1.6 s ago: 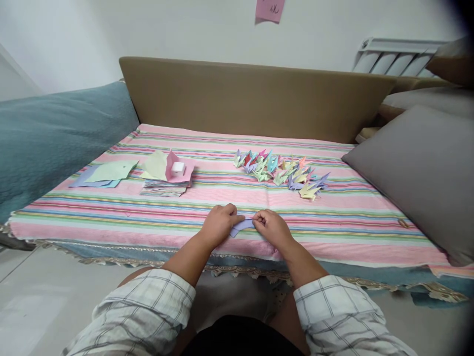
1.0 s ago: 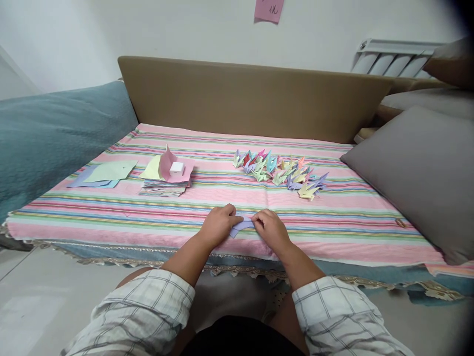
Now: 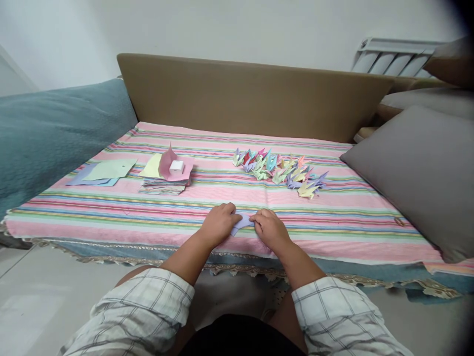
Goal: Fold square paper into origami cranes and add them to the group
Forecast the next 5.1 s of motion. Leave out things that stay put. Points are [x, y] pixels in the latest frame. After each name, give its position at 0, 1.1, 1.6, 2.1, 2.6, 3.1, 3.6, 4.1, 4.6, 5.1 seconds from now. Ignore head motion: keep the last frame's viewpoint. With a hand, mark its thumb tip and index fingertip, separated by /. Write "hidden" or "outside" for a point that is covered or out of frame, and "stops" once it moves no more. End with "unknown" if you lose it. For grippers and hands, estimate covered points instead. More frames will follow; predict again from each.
lavender origami paper: [242, 222] [246, 219] [247, 219] [237, 221] [234, 221] stops
left hand: [237, 222]/[240, 220] [242, 225]/[249, 220] [244, 225]/[249, 219] [232, 219]/[234, 215] [228, 221]/[230, 216] [224, 220]/[223, 217] [223, 219]/[229, 216] [223, 220]/[229, 217] [225, 221]/[228, 219] [219, 220]/[219, 219]
right hand: [257, 221]/[248, 221] [262, 220]/[256, 220] [266, 220]/[257, 220] [247, 218]/[240, 216] [244, 218]/[237, 214] [237, 220]/[234, 214] [240, 216]/[236, 211] [239, 212]/[239, 213] [239, 211]/[239, 214] [239, 211]/[238, 210]

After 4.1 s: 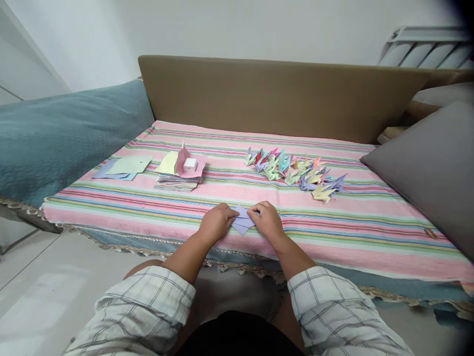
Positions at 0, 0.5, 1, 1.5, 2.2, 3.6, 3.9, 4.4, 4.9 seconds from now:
left hand: [234, 218]/[239, 215] [235, 218]/[238, 217] [229, 218]/[230, 216] [227, 218]/[235, 217] [214, 212]/[221, 210] [245, 248]/[249, 222] stops
right hand: [249, 210]/[249, 212] [250, 210]/[249, 213] [250, 209]/[249, 209] [249, 211]/[247, 211] [248, 212]/[247, 211] [257, 209]/[260, 216] [257, 211]/[261, 218] [254, 207]/[255, 213] unknown

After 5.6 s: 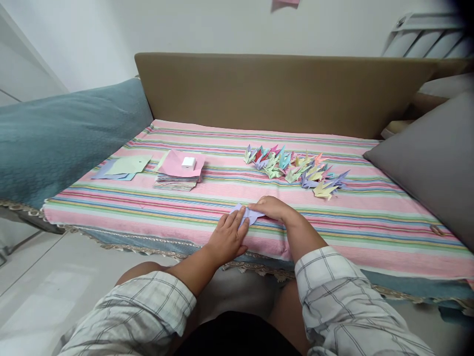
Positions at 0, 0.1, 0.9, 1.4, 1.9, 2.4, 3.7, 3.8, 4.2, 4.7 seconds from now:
left hand: [244, 248]/[249, 220] [244, 248]/[249, 220] [246, 249]/[251, 220] [246, 248]/[254, 220] [246, 248]/[254, 219] [247, 241]/[257, 221] [250, 246]/[255, 219] [251, 246]/[255, 218] [249, 247]/[256, 218] [250, 240]/[251, 210]
right hand: [248, 204]/[259, 214] [248, 209]/[260, 216] [254, 212]/[264, 219] [260, 210]/[267, 219] [263, 213]/[268, 220] [263, 213]/[269, 222] [247, 244]/[245, 216] [247, 246]/[248, 216] [256, 230]/[263, 204] [248, 239]/[252, 209]

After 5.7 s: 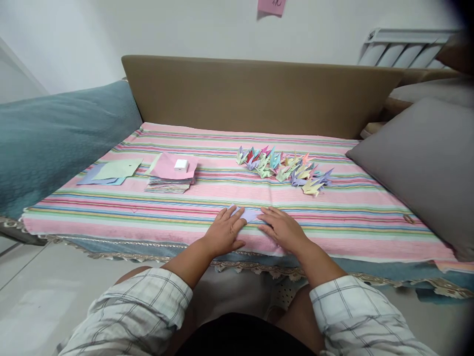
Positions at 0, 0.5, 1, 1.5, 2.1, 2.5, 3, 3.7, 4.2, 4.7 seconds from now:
lavender origami paper: [245, 216] [241, 216] [234, 218] [234, 218] [237, 215] [235, 216] [234, 218] [235, 218] [235, 215] [233, 214]
left hand: [242, 245]/[245, 223] [240, 244]/[246, 222] [226, 245]/[236, 225] [220, 232]/[220, 223] [237, 224]/[243, 212] [238, 229]/[241, 211] [228, 239]/[228, 211] [232, 230]/[237, 223] [235, 215]/[235, 211] [226, 211]/[225, 208]
right hand: [260, 226]/[258, 217] [241, 245]/[240, 216] stops

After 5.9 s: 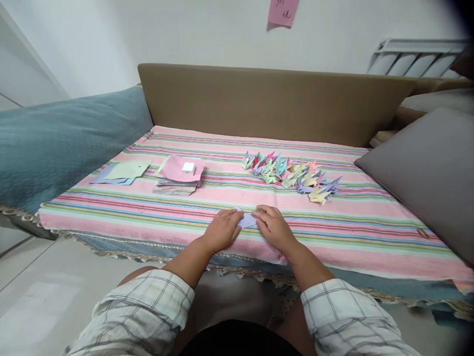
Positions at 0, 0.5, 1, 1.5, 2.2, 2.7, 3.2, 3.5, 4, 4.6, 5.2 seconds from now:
lavender origami paper: [245, 220] [247, 219] [246, 220] [247, 219] [244, 220] [235, 219] [235, 220] [236, 219] stops
left hand: [240, 227]/[244, 214] [240, 226]/[244, 214] [237, 223]/[244, 215] [239, 224]/[245, 216] [238, 224]/[245, 215] [217, 217]/[227, 215] [224, 217]/[229, 215] [226, 217]/[228, 213] [230, 218]/[232, 215] [237, 222]/[239, 219] [243, 240]/[240, 223]
right hand: [257, 220]/[250, 213] [261, 238]/[262, 216] [244, 250]/[241, 226] [250, 242]/[249, 225] [247, 233]/[241, 223] [246, 224]/[243, 225] [245, 222]/[242, 214] stops

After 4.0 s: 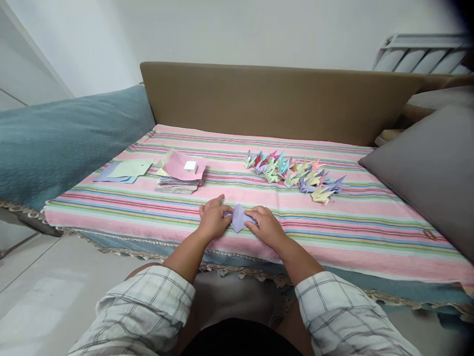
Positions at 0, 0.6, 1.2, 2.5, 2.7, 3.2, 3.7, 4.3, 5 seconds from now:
lavender origami paper: [238, 218] [241, 218] [241, 216] [248, 212] [249, 212] [251, 215] [248, 215] [246, 214] [243, 217]
left hand: [232, 217]/[234, 214] [238, 221]/[241, 218] [244, 239]/[241, 222] [248, 227]/[246, 214] [248, 225]/[246, 211] [251, 226]/[248, 216] [244, 219]/[241, 221] [242, 220]/[238, 222] [237, 219]/[230, 222]
right hand: [246, 222]/[243, 212] [246, 222]/[244, 213] [249, 221]/[244, 213] [250, 221]/[246, 217] [254, 218]/[247, 216] [254, 211]/[255, 206] [255, 212]/[254, 207] [249, 226]/[246, 219] [249, 221]/[251, 225]

